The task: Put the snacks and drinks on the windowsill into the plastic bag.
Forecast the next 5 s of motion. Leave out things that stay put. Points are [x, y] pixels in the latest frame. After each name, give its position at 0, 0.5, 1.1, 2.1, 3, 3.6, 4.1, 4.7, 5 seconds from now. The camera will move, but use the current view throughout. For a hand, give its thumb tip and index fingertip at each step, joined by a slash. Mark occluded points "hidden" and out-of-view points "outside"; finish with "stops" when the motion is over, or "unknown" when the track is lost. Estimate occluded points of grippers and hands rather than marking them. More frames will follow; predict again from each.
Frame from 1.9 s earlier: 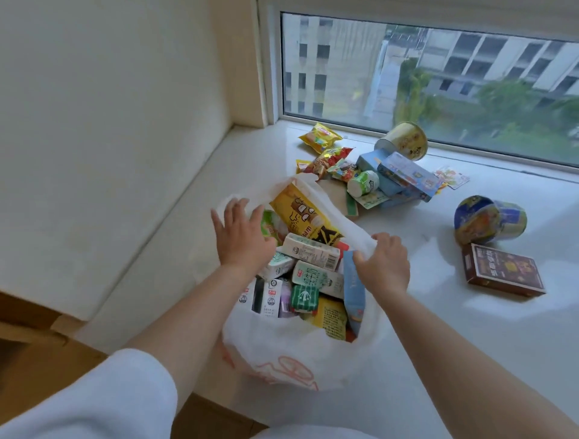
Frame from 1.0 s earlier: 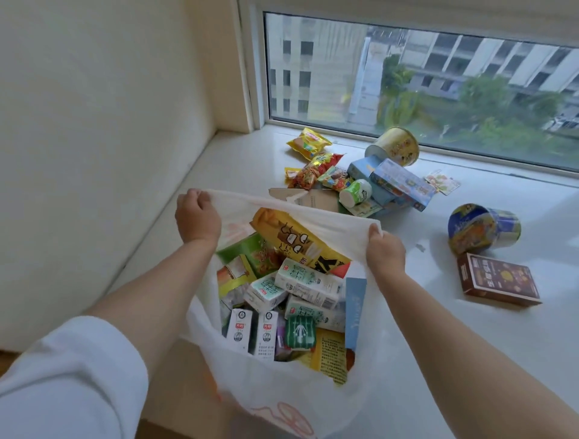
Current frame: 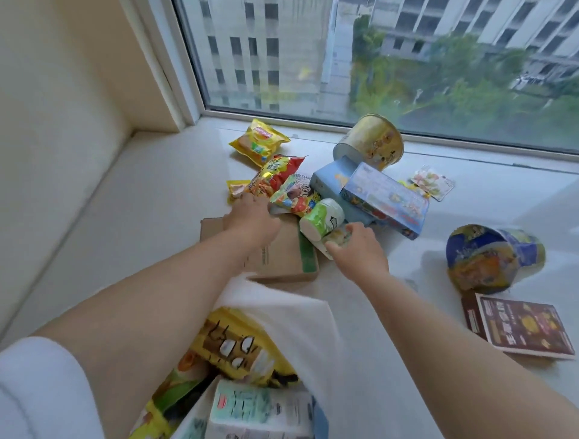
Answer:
green and white gum bottle: [321, 219] [319, 220] [341, 263] [316, 246] [341, 276] outside outside outside outside
small colorful snack packet: [293, 196] [306, 206] [306, 251] [299, 224] [231, 220] [155, 438] hidden hidden hidden
white tea sachet: hidden [299, 172] [299, 172] [295, 185] [189, 144] [140, 417] [185, 407] [149, 383] [149, 383]
left hand: [274, 214]/[266, 202] [308, 193]/[304, 179] [312, 240]/[300, 231] [299, 211]/[287, 204] [214, 182]/[199, 165] [145, 411]/[129, 384] [151, 409]/[171, 366] [229, 407]/[217, 317] [223, 348]/[229, 254]
right hand: [326, 239]/[347, 226] [309, 205]/[344, 226] [325, 261]/[352, 249] [304, 255]/[324, 226] [317, 277]/[327, 231] outside/[284, 380] outside/[255, 408] outside/[340, 398] [317, 416]/[329, 340]

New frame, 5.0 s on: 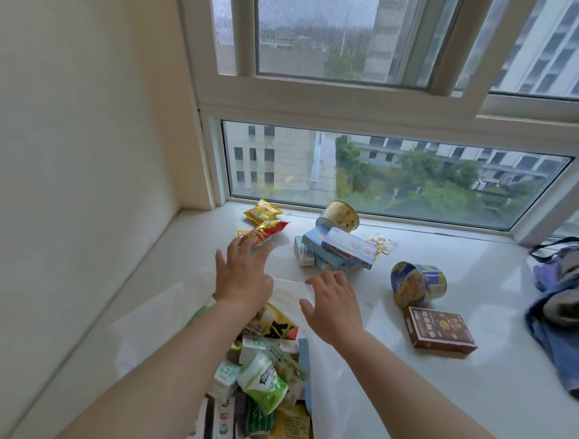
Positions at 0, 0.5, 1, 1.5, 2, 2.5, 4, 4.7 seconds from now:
yellow Lay's chip bag: [262, 212] [262, 212] [262, 212] [262, 212] [254, 210] [260, 213] [241, 210] [223, 315]
red snack bag: [266, 231] [266, 231] [266, 231] [265, 234] [278, 234] [280, 227] [271, 232] [258, 318]
left hand: [266, 267]/[269, 234] [223, 201]/[229, 183] [225, 228]/[227, 218] [249, 235]/[252, 229] [255, 222]/[247, 221] [259, 209]/[250, 206] [245, 224]/[239, 219] [214, 331]/[203, 302]
right hand: [300, 293]/[305, 273] [262, 223]/[273, 211] [253, 226]/[259, 219] [254, 229]/[278, 238] [269, 233]/[290, 217] [271, 224]/[291, 210] [259, 233]/[292, 208] [249, 333]/[278, 290]

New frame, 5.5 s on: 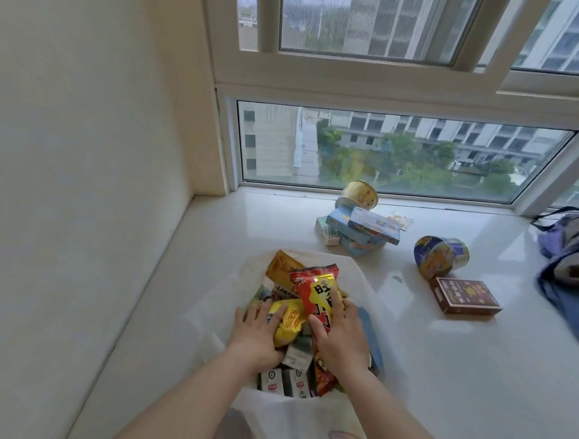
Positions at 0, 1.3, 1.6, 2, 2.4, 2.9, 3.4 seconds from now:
red snack bag: [319, 312] [292, 288] hidden hidden hidden hidden hidden
blue cartoon candy box: [375, 224] [375, 224] [367, 228] [362, 234] [359, 238] [362, 237] [363, 234]
light blue biscuit box: [344, 224] [344, 224] [344, 224] [344, 224] [344, 224] [344, 224] [344, 210]
left hand: [285, 348]/[284, 298] [384, 245]/[373, 247] [371, 218]/[349, 234] [364, 218]/[342, 232] [355, 223]/[344, 230] [360, 217]/[340, 229] [361, 217]/[348, 226]
right hand: [310, 310]/[335, 280] [417, 240]/[411, 240] [398, 222]/[396, 218] [389, 220]/[388, 216] [379, 231]/[369, 216] [388, 218]/[396, 216] [400, 218]/[398, 217]

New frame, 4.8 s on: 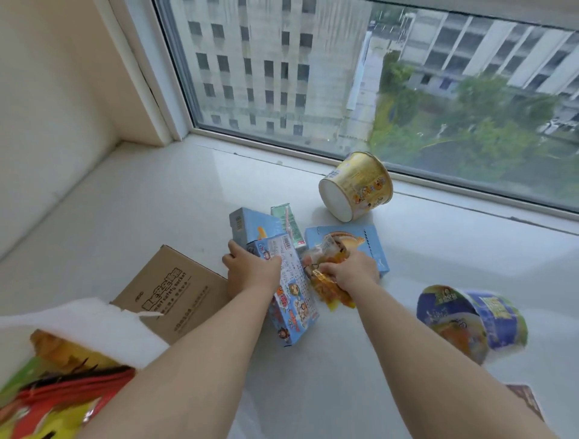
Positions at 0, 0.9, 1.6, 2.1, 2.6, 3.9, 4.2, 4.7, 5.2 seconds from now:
white plastic bag: [77, 371] [77, 371] [77, 371] [77, 371] [77, 371] outside outside outside outside
blue cartoon candy box: [285, 288] outside outside outside outside outside outside outside outside
light blue biscuit box: [256, 228] [22, 372] hidden outside outside outside outside outside outside
bunch of small white and orange snack packets: [328, 270] outside outside outside outside outside outside outside hidden
left hand: [276, 254]/[236, 242] outside/[47, 361] outside outside outside outside outside outside outside
right hand: [320, 261]/[340, 260] outside outside outside outside outside outside outside outside

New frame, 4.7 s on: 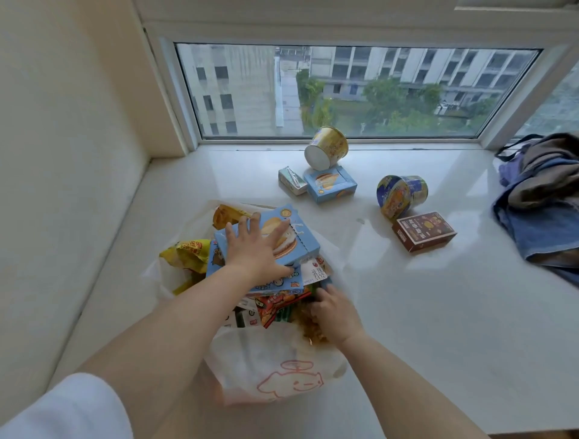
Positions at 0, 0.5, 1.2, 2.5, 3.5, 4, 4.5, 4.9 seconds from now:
white plastic bag: [258, 308] [255, 306] [262, 308] [264, 296] [261, 288] [276, 308] [279, 308] [286, 312]
blue cartoon candy box: [262, 279] [264, 279] [280, 316] stops
light blue biscuit box: [270, 239] [271, 238] [275, 252] [330, 333] [295, 335] stops
bunch of small white and orange snack packets: [312, 312] [294, 263] stops
left hand: [295, 265]/[287, 215] [297, 263]/[288, 214] [292, 253]/[280, 214] [331, 343]/[318, 325] [264, 364]/[237, 361] [169, 258]/[173, 254] [133, 248]/[142, 254] [153, 217]/[148, 220]
right hand: [321, 340]/[317, 329] [342, 344]/[340, 333] [341, 342]/[344, 334] [348, 353]/[361, 350] [367, 290]/[374, 292] [302, 247]/[312, 242] [312, 223]/[311, 230] [306, 212]/[313, 224]

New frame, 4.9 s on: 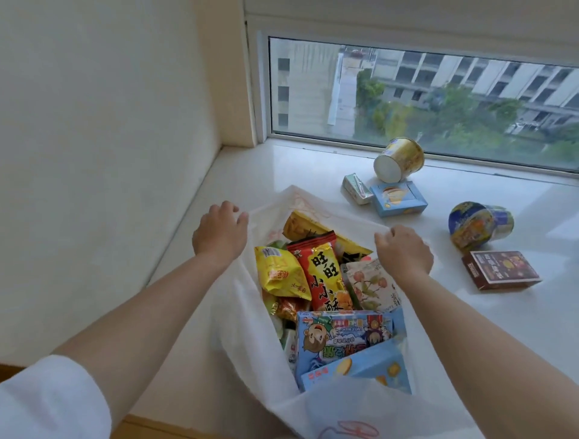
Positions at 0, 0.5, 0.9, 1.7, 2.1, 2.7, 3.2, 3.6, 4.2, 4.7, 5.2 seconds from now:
white plastic bag: [330, 321] [313, 322] [313, 322] [313, 322] [313, 322] [313, 322] [313, 322] [313, 322] [313, 322] [313, 322] [327, 307]
brown cardboard box with green tape: hidden [343, 214] [343, 214] [329, 227] [330, 221] [359, 149] [350, 191] [315, 263] [322, 265] [326, 256] [324, 250]
green and white milk carton with straw: [356, 189] [356, 189] [356, 189] [355, 183] [359, 190] [417, 160] [384, 249] [395, 280] [390, 246] [384, 240] [300, 283]
left hand: [238, 211]/[231, 211] [331, 170]/[320, 158] [335, 204]/[337, 192] [328, 231]/[324, 221] [332, 224]/[324, 213] [352, 164]/[338, 146] [315, 237]/[284, 200] [296, 283]/[288, 253] [324, 305]/[343, 252] [334, 286]/[331, 246] [219, 287]/[222, 300]
right hand: [388, 231]/[390, 244] [402, 198]/[401, 212] [389, 211]/[388, 217] [353, 193]/[366, 186] [361, 194]/[370, 202] [417, 170]/[414, 174] [396, 253]/[393, 265] [387, 260]/[402, 281] [405, 242]/[418, 262] [386, 247]/[400, 239] [308, 310]/[319, 281]

